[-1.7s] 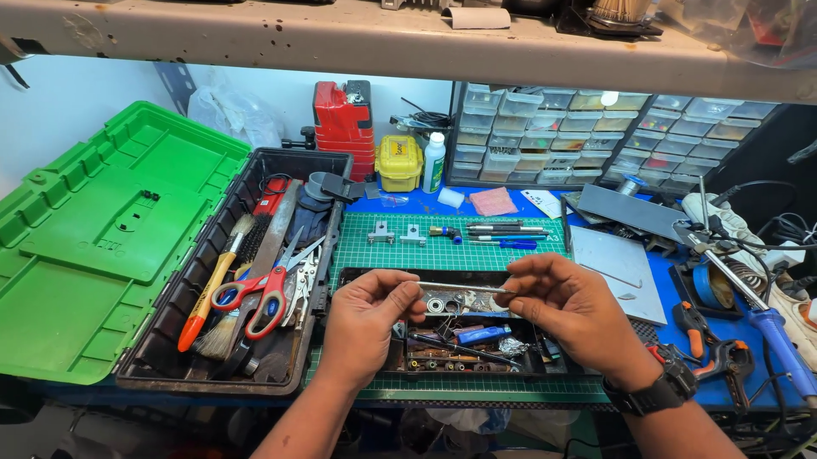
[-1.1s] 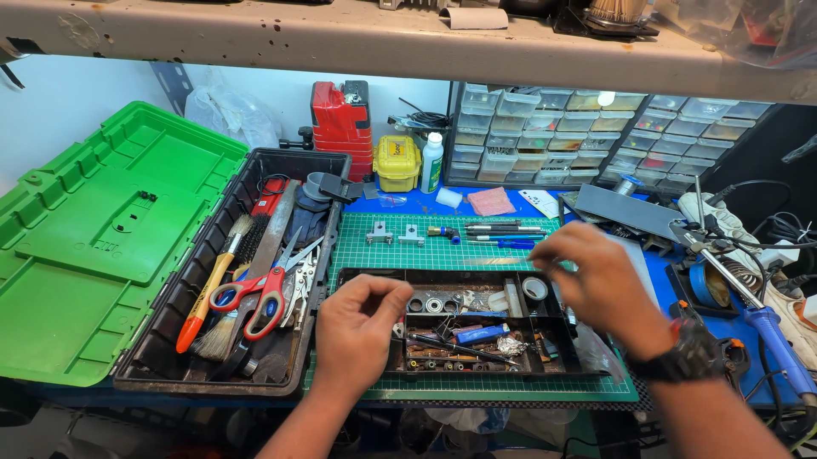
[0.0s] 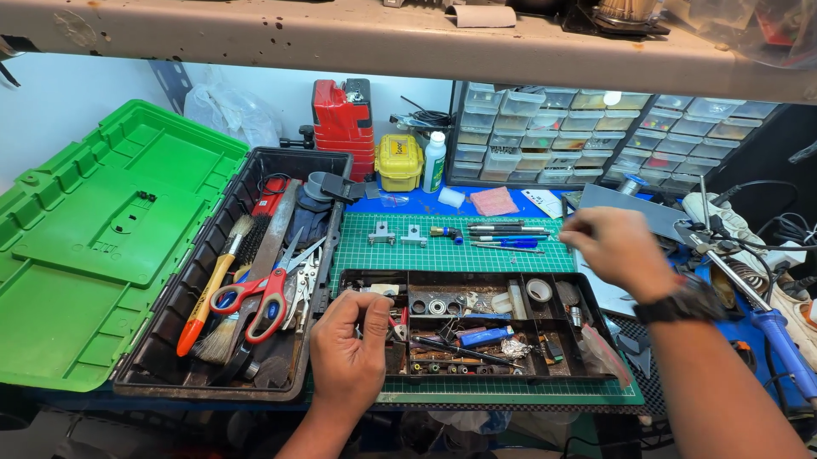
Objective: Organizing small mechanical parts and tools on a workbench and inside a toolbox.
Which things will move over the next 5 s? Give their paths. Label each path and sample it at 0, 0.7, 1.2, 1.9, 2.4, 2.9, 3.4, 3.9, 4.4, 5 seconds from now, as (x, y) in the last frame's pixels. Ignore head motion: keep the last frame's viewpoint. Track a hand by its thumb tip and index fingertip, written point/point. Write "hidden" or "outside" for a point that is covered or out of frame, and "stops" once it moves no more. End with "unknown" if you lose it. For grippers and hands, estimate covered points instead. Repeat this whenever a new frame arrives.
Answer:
small clear zip bag: (603, 353) (598, 349) (549, 302) (490, 298) (484, 302) (475, 298) (482, 298) (474, 312) (475, 312) (474, 321)
left hand: (387, 301)/(384, 309) (383, 301)/(383, 305) (491, 325)/(489, 293) (450, 319)/(464, 302) (468, 341)/(461, 301) (465, 335)/(456, 300) (448, 320)/(453, 292) (445, 307)/(460, 307) (440, 304)/(458, 306) (467, 351)/(469, 316)
right hand: (563, 238)/(566, 233) (609, 350)/(618, 341) (586, 280)/(559, 285) (509, 303)/(488, 275) (497, 320)/(487, 306) (522, 291)/(497, 299) (523, 286)/(499, 291) (485, 311)/(466, 307) (488, 308)/(468, 300) (493, 321)/(486, 303)

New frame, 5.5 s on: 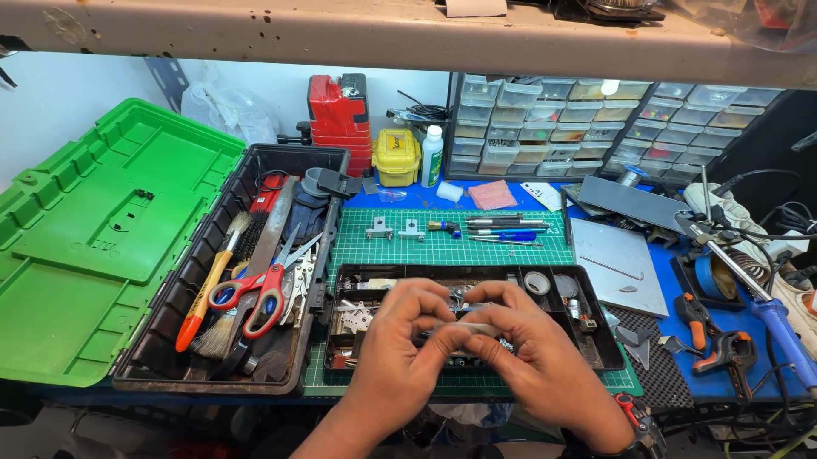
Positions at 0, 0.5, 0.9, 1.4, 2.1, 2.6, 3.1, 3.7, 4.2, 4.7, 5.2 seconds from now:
small clear zip bag: (467, 326) (466, 320) (454, 325) (419, 196) (370, 186) (377, 193) (387, 196) stops
small blue rectangular case: (479, 327) (479, 327) (479, 327) (479, 327) (479, 327) (479, 327) (479, 327) (478, 322) (462, 300) (458, 298) (429, 318)
left hand: (464, 337)/(452, 315) (450, 336)/(453, 310) (448, 332)/(450, 317) (412, 324)/(404, 297) (410, 325)/(404, 306) (402, 319)/(399, 304) (369, 300)/(375, 282) (386, 305)/(386, 286) (460, 325)/(455, 312) (459, 323)/(453, 318) (428, 333)/(424, 310)
right hand: (469, 344)/(463, 330) (478, 335)/(469, 319) (466, 335)/(461, 319) (429, 201)/(439, 194) (381, 189)/(383, 183) (411, 199)/(383, 195) (512, 295)/(501, 278) (499, 333)/(499, 309) (482, 316)/(482, 276) (450, 342)/(467, 266) (452, 335)/(447, 305)

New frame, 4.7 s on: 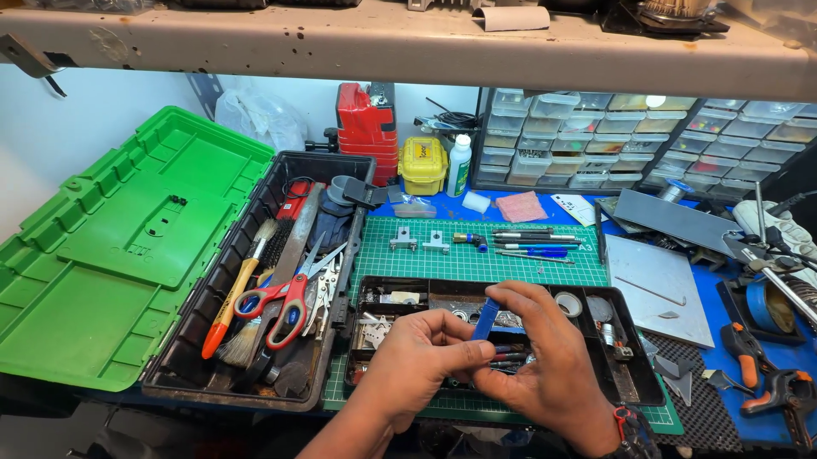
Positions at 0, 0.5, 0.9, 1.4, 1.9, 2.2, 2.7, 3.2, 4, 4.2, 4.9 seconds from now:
small blue rectangular case: (485, 321) (453, 342) (474, 331) (499, 211) (386, 217) (382, 225) (376, 237) stops
silver ball bearing: (460, 315) (460, 315) (460, 315) (460, 315) (460, 315) (460, 315) (460, 315) (460, 315) (474, 293) (488, 293) (495, 248)
left hand: (486, 349)/(479, 342) (453, 358)/(449, 334) (454, 352)/(443, 312) (439, 337)/(432, 309) (435, 339)/(433, 321) (438, 342)/(436, 324) (418, 327)/(419, 310) (443, 300)/(448, 299) (469, 295)/(463, 293) (479, 293)/(476, 293) (431, 329)/(426, 315)
right hand: (476, 369)/(496, 290) (478, 363)/(473, 330) (500, 341)/(496, 318) (506, 230)/(507, 214) (377, 236)/(387, 230) (368, 243)/(377, 232) (417, 233)/(423, 219) (637, 337)/(640, 329) (604, 345)/(607, 331) (524, 330)/(529, 284) (484, 258)/(479, 241)

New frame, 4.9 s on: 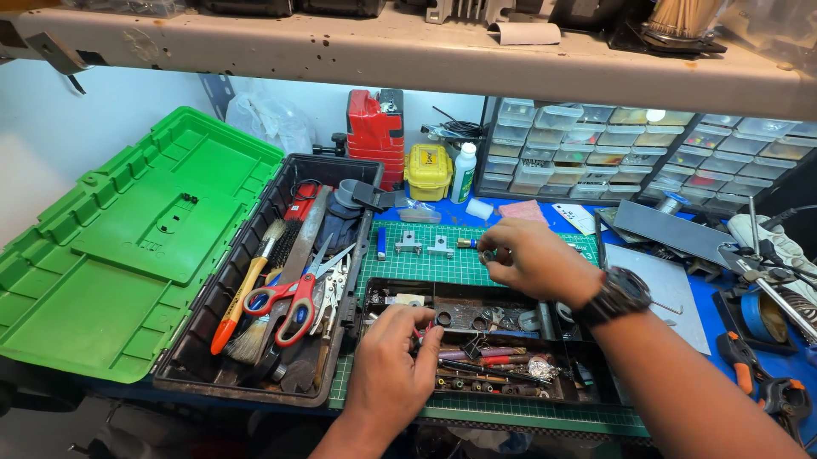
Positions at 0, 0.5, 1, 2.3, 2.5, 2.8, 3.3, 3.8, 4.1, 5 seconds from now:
silver ball bearing: (500, 255) (415, 254) hidden (396, 260) stops
black ring bushing: (443, 317) (443, 317) (443, 317) (477, 294) (474, 284) (433, 263) (425, 262) (417, 262) stops
black ring bushing: (480, 324) (480, 324) (480, 324) (480, 324) (480, 324) (480, 324) (480, 324) (480, 324) (470, 315) (448, 263)
left hand: (438, 331)/(432, 317) (428, 328)/(425, 316) (426, 327)/(422, 316) (413, 324)/(412, 305) stops
right hand: (489, 264)/(484, 247) (417, 265)/(410, 258) (406, 265)/(397, 260) (490, 287)/(484, 292) (487, 272)/(474, 270) (435, 263)/(433, 252) (420, 269)/(421, 263) (500, 322)/(476, 313) (492, 325)/(464, 314) (451, 268)/(450, 258)

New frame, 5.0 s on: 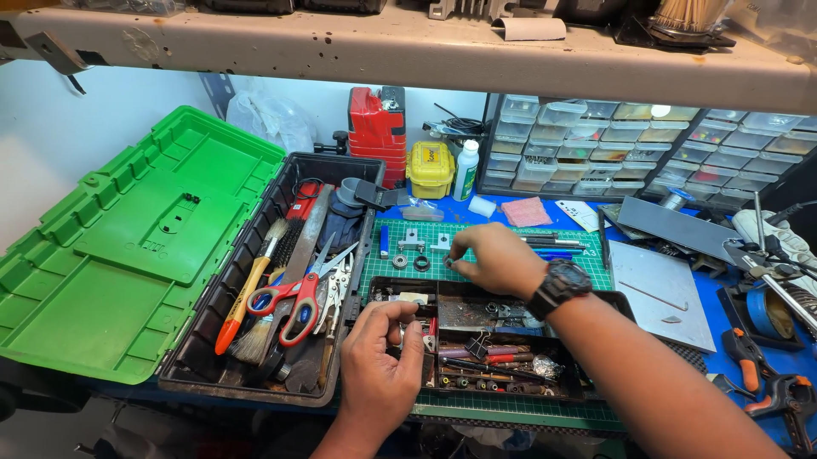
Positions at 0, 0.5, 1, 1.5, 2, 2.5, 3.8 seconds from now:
small metal washer: hidden hidden (492, 310) (505, 294) (518, 277) (514, 283) hidden
right hand: (455, 267)/(454, 257) (452, 266)/(446, 263) (502, 311)/(485, 304) (493, 312)/(501, 311) (533, 275)/(521, 269) (528, 275)/(517, 271) (470, 264)/(471, 256)

